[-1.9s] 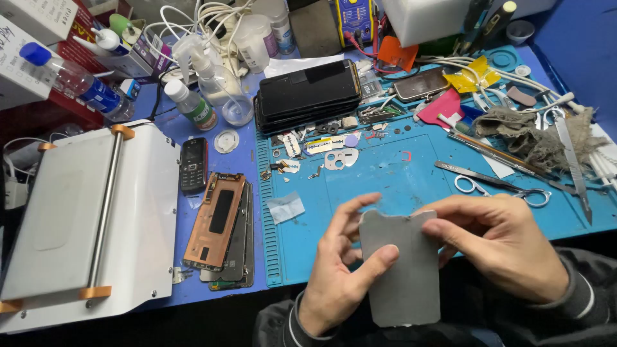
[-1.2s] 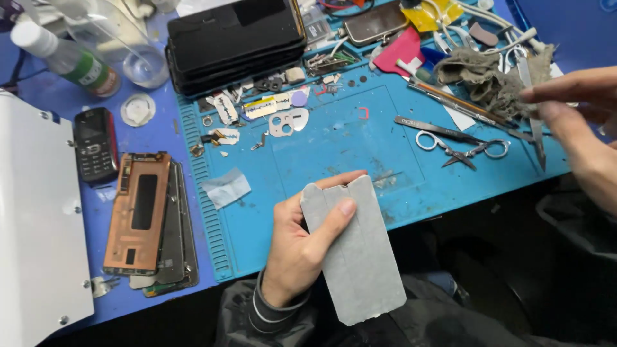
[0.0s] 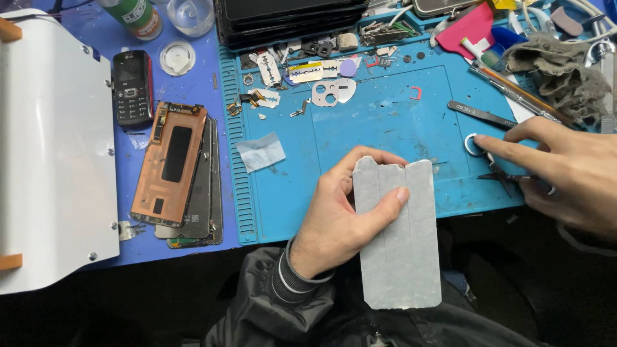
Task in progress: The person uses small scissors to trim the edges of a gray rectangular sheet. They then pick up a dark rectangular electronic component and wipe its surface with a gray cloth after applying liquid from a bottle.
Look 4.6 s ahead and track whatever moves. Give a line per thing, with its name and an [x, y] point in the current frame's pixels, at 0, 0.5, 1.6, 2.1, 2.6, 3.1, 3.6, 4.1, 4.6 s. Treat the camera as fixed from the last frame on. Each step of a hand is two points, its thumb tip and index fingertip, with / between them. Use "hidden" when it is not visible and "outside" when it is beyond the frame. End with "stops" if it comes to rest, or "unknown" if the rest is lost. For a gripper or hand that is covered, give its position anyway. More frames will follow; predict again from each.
small silver scissors: [496, 171] [489, 169] [488, 160] [430, 180] stops
left hand: [406, 192]/[402, 172] [401, 195]/[389, 172] [400, 198]/[387, 174] [406, 201]/[391, 177] [407, 203]/[385, 177] [406, 204]/[395, 152] stops
right hand: [528, 180]/[478, 136] [519, 169]/[468, 152] [499, 170]/[493, 149] [447, 195]/[450, 170] [452, 199]/[451, 174] [447, 193]/[457, 171] [445, 195]/[450, 166] [449, 190]/[439, 152] [447, 196]/[446, 154]

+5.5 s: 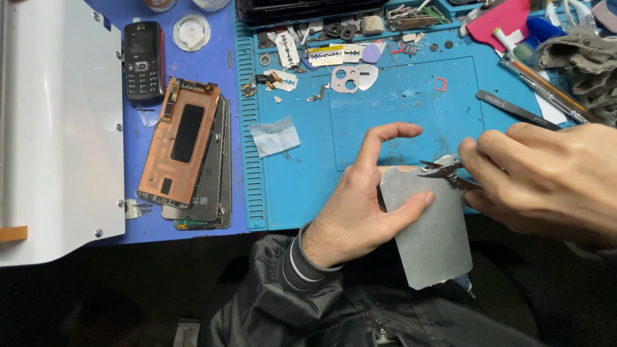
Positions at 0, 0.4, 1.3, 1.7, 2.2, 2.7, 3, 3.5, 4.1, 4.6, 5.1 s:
gray rectangular sheet: [426, 224] [423, 223] [427, 226] [429, 227] [427, 226] [428, 228] [426, 228] [426, 235] [417, 241] [411, 250] [410, 253]
small silver scissors: [449, 172] [448, 174] [456, 172] [463, 171] [461, 172] [466, 168] [467, 171] [509, 130] [441, 171] [446, 179] [445, 160]
left hand: [429, 195]/[420, 135] [429, 198]/[419, 129] [431, 195]/[423, 131] [429, 194]/[419, 129] [430, 195]/[421, 126] [430, 196]/[423, 125] [430, 196]/[422, 125] [434, 197]/[414, 118] [432, 204]/[414, 115] [435, 214]/[421, 115] [434, 215]/[421, 116]
right hand: [468, 187]/[470, 147] [468, 188]/[465, 149] [474, 185]/[485, 157] [483, 189]/[490, 160] [478, 189]/[488, 164] [486, 182]/[485, 158] [485, 196]/[478, 153] [476, 152]/[486, 136] [447, 182]/[441, 163] [456, 190]/[438, 182] [456, 168]/[434, 154]

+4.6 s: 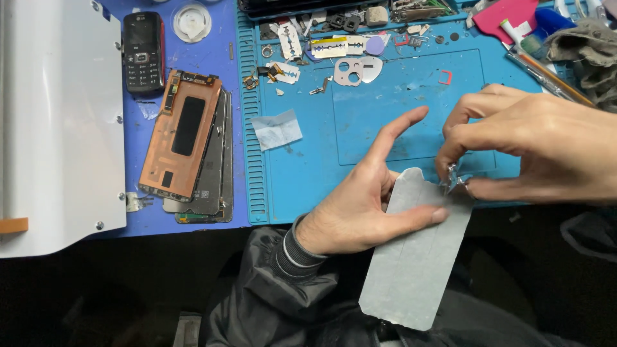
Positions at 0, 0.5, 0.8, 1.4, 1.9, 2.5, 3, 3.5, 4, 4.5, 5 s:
gray rectangular sheet: [416, 251] [416, 254] [428, 245] [439, 228] [440, 231] [438, 235] [425, 227] [420, 228] [423, 230] [423, 208] [409, 215]
small silver scissors: [453, 177] [453, 158] [507, 119] [508, 135] [540, 116] [536, 117] [533, 144] [524, 148] [483, 162] [499, 137] [525, 160]
left hand: [442, 214]/[430, 111] [442, 215]/[429, 111] [446, 198]/[427, 97] [446, 189]/[432, 113] [448, 192]/[432, 112] [449, 192]/[426, 106] [435, 185]/[426, 155] [431, 186]/[424, 157] [427, 190]/[411, 177] [425, 184]/[423, 159] [420, 182]/[434, 158]
right hand: [463, 189]/[444, 180] [463, 166]/[441, 151] [488, 130]/[495, 126] [508, 145]/[498, 133] [499, 140]/[527, 143] [493, 161]/[496, 117] [495, 175]/[501, 111] [488, 188]/[493, 132] [446, 197]/[443, 168] [450, 168]/[465, 150] [483, 182]/[492, 171]

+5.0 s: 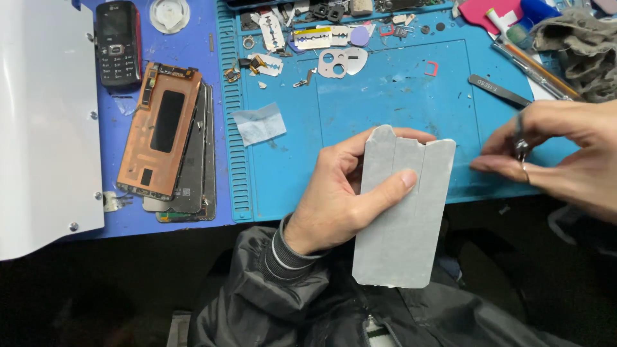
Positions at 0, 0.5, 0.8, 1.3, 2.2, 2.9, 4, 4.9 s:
gray rectangular sheet: [402, 209] [402, 213] [401, 213] [400, 214] [399, 219] [401, 215] [399, 222] [396, 228]
small silver scissors: [522, 146] [486, 168] [480, 168] [478, 169] [481, 177] [488, 166] [477, 177] [478, 177]
left hand: [414, 175]/[429, 148] [420, 185]/[438, 163] [419, 186]/[441, 164] [418, 187]/[440, 166] [419, 193]/[440, 173] [419, 186]/[441, 166] [424, 197]/[447, 166] [423, 199]/[446, 169]
right hand: [478, 169]/[487, 157] [469, 219]/[494, 169] [470, 211]/[499, 170] [473, 211]/[497, 169] [481, 214]/[494, 169] [483, 203]/[492, 164] [480, 206]/[476, 159] [482, 193]/[485, 156]

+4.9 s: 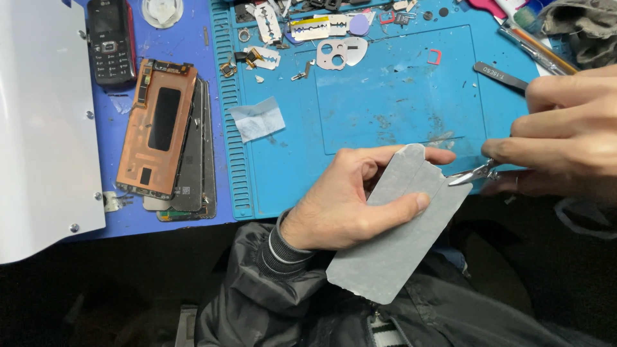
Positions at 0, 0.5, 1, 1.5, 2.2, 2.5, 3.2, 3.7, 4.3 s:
gray rectangular sheet: [398, 227] [396, 228] [395, 226] [397, 223] [396, 225] [396, 226] [398, 225] [400, 222] [411, 222]
small silver scissors: [484, 171] [482, 171] [483, 168] [482, 168] [476, 168] [476, 165] [478, 162] [500, 149] [537, 112]
left hand: [426, 197]/[451, 164] [428, 193]/[449, 155] [424, 190]/[445, 152] [426, 190]/[448, 156] [425, 191]/[447, 153] [424, 192]/[447, 154] [426, 191]/[446, 152] [426, 191]/[447, 153] [435, 196]/[422, 209]
right hand: [488, 188]/[492, 149] [474, 194]/[494, 155] [480, 195]/[505, 152] [470, 192]/[514, 151] [469, 181]/[526, 154] [471, 178]/[537, 155] [469, 171]/[545, 153] [489, 184]/[513, 126] [503, 143]/[495, 104]

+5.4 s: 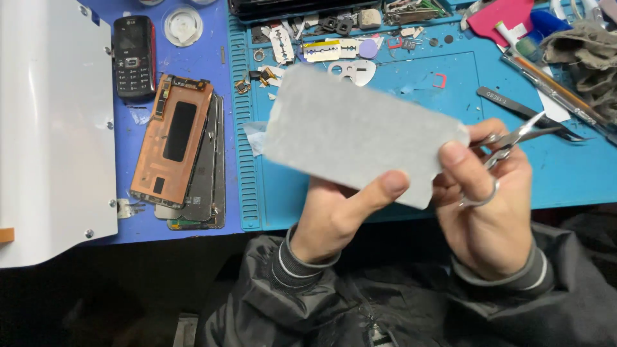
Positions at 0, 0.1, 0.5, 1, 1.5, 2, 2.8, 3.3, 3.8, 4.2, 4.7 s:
gray rectangular sheet: [364, 137] [342, 153] [338, 152] [342, 153] [346, 153] [345, 152] [345, 152] [344, 152] [343, 152] [339, 155] [339, 161]
small silver scissors: [503, 147] [474, 158] [494, 165] [470, 170] [470, 171] [470, 171] [470, 171] [465, 169] [468, 163] [456, 162] [452, 156]
left hand: [399, 177]/[387, 133] [392, 155]/[411, 124] [401, 162]/[418, 135] [405, 163]/[418, 136] [410, 166]/[426, 142] [408, 166]/[426, 144] [408, 166]/[428, 142] [408, 164]/[427, 142] [405, 164]/[427, 151] [404, 160]/[425, 141] [406, 164]/[422, 145]
right hand: [449, 147]/[460, 145] [414, 170]/[432, 163] [461, 208]/[487, 154] [441, 201]/[487, 180] [440, 197]/[467, 171] [443, 198]/[455, 167] [441, 197]/[477, 173] [439, 194]/[496, 181] [457, 187]/[489, 170] [427, 188]/[495, 172] [428, 171]/[493, 167]

